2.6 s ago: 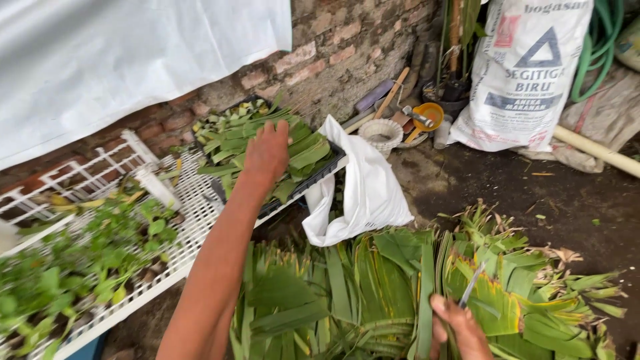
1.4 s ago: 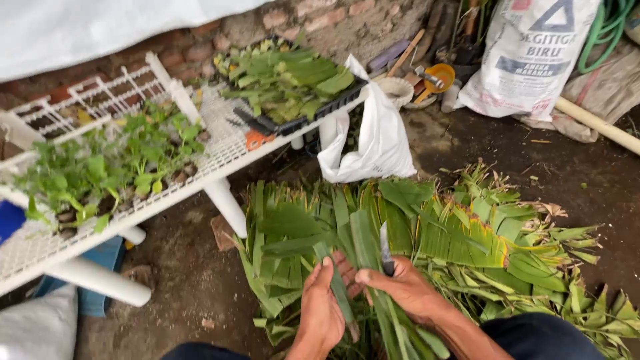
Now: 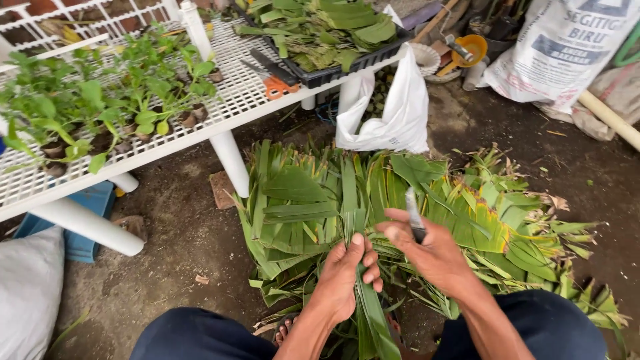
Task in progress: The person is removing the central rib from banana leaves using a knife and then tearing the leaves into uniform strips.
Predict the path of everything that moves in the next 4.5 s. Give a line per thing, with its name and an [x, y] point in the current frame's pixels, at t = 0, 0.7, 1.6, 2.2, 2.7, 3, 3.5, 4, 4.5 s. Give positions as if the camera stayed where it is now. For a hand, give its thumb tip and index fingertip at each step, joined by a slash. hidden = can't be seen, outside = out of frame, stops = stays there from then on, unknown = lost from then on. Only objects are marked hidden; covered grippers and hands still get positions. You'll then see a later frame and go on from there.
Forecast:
small black-handled knife: [415, 218] [418, 243] [388, 251] [360, 259] [390, 277] [384, 247] [407, 271] [402, 258] [418, 252]
bundle of banana leaf strips: [360, 265] [377, 261] [307, 215] [282, 231] [312, 237] [335, 240] [340, 237] [344, 230] [339, 224]
left hand: [358, 236]/[370, 244] [366, 257]/[369, 252] [343, 244]/[341, 202] [271, 231]/[276, 199] [305, 240]/[306, 194] [328, 246]/[329, 197] [338, 242]/[338, 193] [343, 240]/[344, 190] [349, 251]/[357, 202]
right hand: [391, 235]/[389, 213] [401, 250]/[399, 272] [366, 246]/[361, 252] [347, 278]/[333, 288] [374, 281]/[357, 282] [380, 284]/[369, 274] [380, 279]/[376, 259] [386, 273]/[378, 265] [418, 271]/[381, 269]

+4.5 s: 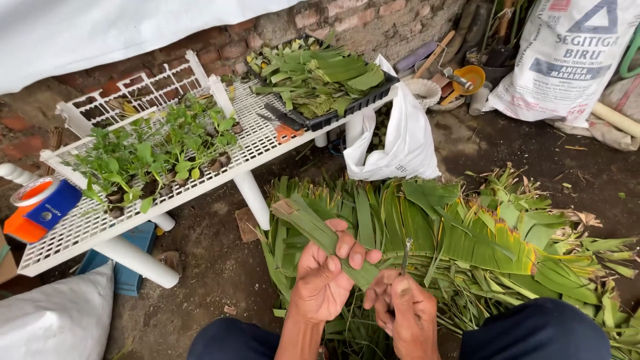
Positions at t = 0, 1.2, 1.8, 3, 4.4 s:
small black-handled knife: [404, 265] [404, 285] [380, 301] [399, 265] [390, 257]
bundle of banana leaf strips: [328, 240] [343, 246] [337, 228] [376, 252] [364, 276]
left hand: [335, 261]/[343, 223] [349, 262]/[363, 228] [350, 239]/[355, 233] [369, 264]/[375, 257] [365, 239]/[377, 268]
right hand: [403, 280]/[375, 282] [379, 293]/[371, 290] [367, 296]/[355, 297] [401, 253]/[392, 249] [384, 261]/[361, 237]

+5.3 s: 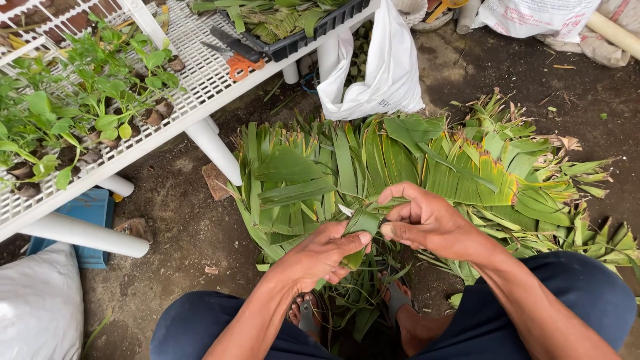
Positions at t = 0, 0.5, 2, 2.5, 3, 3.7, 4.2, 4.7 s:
small black-handled knife: [368, 222] [381, 239] hidden hidden [351, 193] [170, 52] [183, 38] [183, 38]
bundle of banana leaf strips: [358, 235] [347, 252] outside outside outside outside hidden hidden
left hand: [366, 239]/[364, 246] [359, 260]/[350, 274] outside outside [194, 63]/[187, 55] [182, 144]/[184, 144] [248, 146]/[245, 153] [285, 178]/[279, 170]
right hand: [388, 232]/[378, 207] [392, 250]/[391, 226] unknown

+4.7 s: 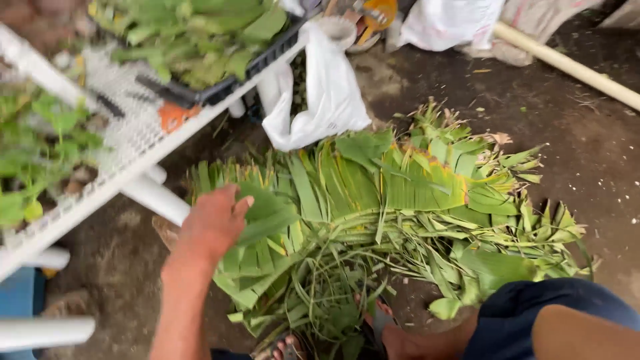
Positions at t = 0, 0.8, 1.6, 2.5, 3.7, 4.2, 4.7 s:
broad green banana leaf piece: [266, 212] [266, 212] [244, 194] [300, 187] [302, 206] [313, 200] [318, 203]
left hand: [244, 207]/[237, 199] [231, 216]/[221, 210] [269, 215]/[263, 223] [280, 201]/[296, 197] [300, 237]/[300, 237] [304, 239]/[303, 241] [313, 241]/[312, 242]

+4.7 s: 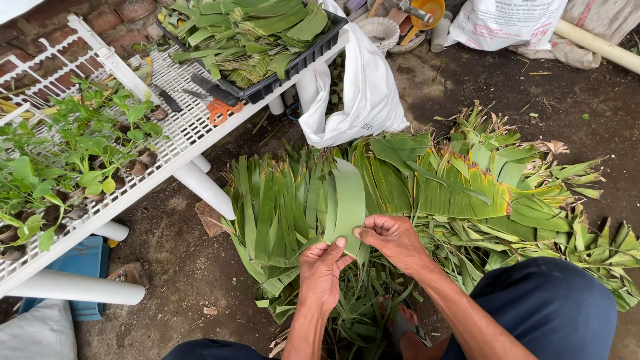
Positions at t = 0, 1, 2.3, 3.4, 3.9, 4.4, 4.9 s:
broad green banana leaf piece: [346, 205] [351, 199] [336, 213] [354, 198] [353, 196] [359, 199] [366, 192]
left hand: [341, 242]/[339, 242] [347, 245]/[346, 239] [323, 233]/[336, 238] [336, 235]/[343, 248] [335, 235]/[343, 238] [342, 238]/[343, 224] [344, 238]/[349, 245]
right hand: [359, 235]/[356, 234] [358, 236]/[355, 234] [368, 203]/[369, 200] [356, 224]/[354, 218] [353, 226]/[350, 222] [354, 224]/[356, 228] [360, 222]/[360, 223]

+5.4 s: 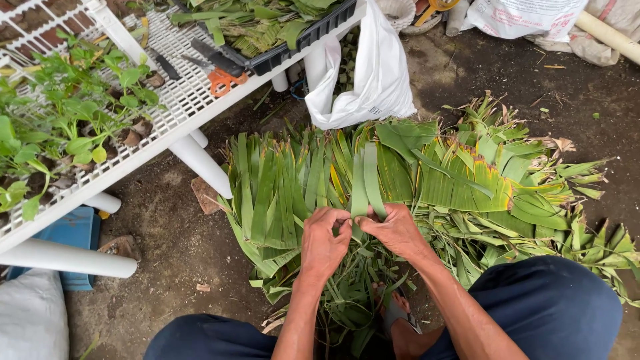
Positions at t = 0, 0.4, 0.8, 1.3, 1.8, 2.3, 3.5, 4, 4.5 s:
broad green banana leaf piece: [366, 186] [359, 190] [372, 197] [372, 187] [352, 209] [339, 205] [375, 187] [391, 185] [391, 194]
left hand: [348, 221]/[351, 218] [350, 230]/[347, 232] [332, 228]/[334, 227] [344, 218]/[363, 234] [337, 219]/[336, 220] [316, 220]/[317, 222] [352, 230]/[346, 245] [370, 236]/[362, 238] [374, 245]/[374, 224]
right hand: [358, 220]/[361, 224] [358, 227]/[365, 234] [369, 230]/[367, 229] [366, 206]/[369, 206] [398, 183]/[389, 181] [383, 193]/[375, 207] [399, 197]/[387, 191] [385, 198]/[385, 195] [409, 197]/[402, 194]

